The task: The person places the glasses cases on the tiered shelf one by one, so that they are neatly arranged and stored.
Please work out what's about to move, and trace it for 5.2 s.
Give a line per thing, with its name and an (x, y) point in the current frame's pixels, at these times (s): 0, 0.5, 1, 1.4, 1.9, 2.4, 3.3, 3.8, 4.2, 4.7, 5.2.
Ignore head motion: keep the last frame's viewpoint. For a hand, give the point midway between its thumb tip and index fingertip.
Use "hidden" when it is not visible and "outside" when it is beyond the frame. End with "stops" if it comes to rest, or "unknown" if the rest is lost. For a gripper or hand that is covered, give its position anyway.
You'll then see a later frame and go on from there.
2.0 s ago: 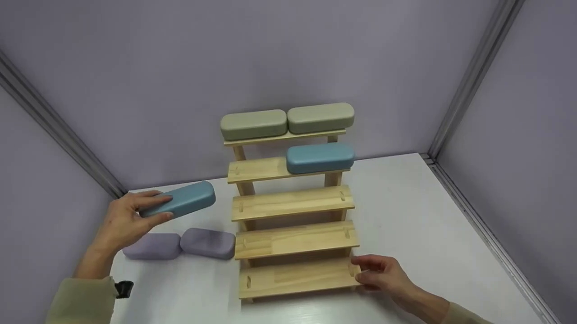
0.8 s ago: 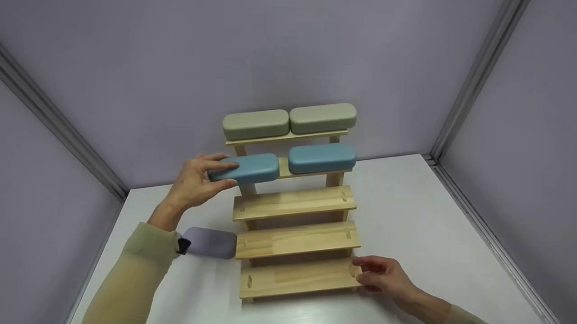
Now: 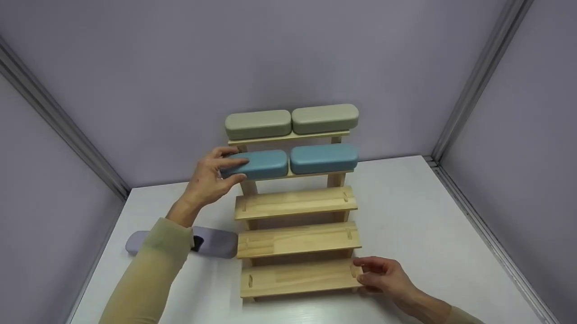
lavender glasses case: (211, 242) (211, 242) (211, 242) (211, 242) (211, 242) (211, 242) (211, 243) (211, 246) (207, 247) (202, 246) (189, 237)
left hand: (249, 167) (251, 167) (248, 164) (223, 165) (207, 200) (215, 226) (212, 243) (210, 248) (206, 248) (201, 246) (189, 238)

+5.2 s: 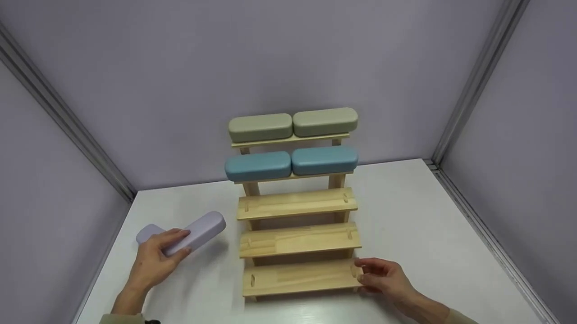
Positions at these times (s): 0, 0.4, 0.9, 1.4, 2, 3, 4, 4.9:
lavender glasses case: (193, 235) (193, 227) (214, 223) (236, 220) (263, 211) (307, 205) (330, 198) (330, 196)
left hand: (193, 238) (192, 233) (211, 229) (232, 224) (257, 217) (301, 207) (323, 200) (320, 198)

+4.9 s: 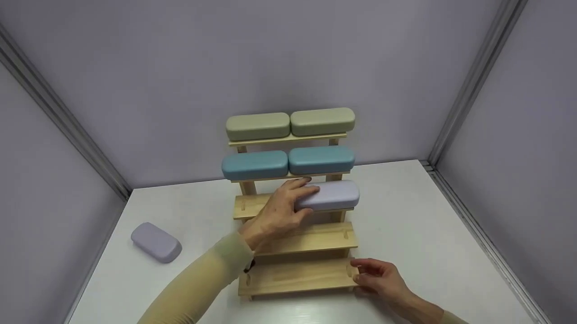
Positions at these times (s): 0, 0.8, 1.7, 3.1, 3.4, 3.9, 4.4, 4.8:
lavender glasses case: (156, 243) (156, 243) (156, 243) (167, 244) (168, 247) (166, 251) (170, 251) (173, 248)
left hand: (316, 197) (279, 206) (192, 229) (182, 238) (178, 242) (168, 252) (171, 251) (177, 247)

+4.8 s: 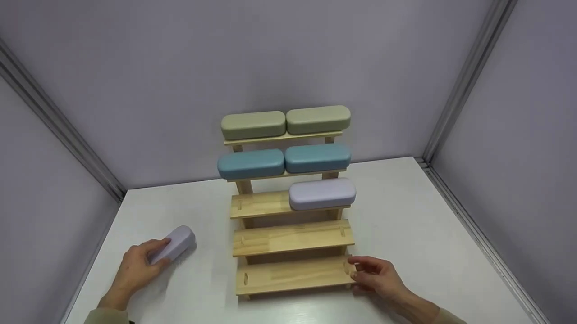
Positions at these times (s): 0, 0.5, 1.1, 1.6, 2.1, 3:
lavender glasses case: (170, 248) (174, 231) (195, 217) (228, 208) (247, 206) (253, 201)
left hand: (173, 248) (177, 233) (199, 220) (231, 211) (250, 209) (255, 202)

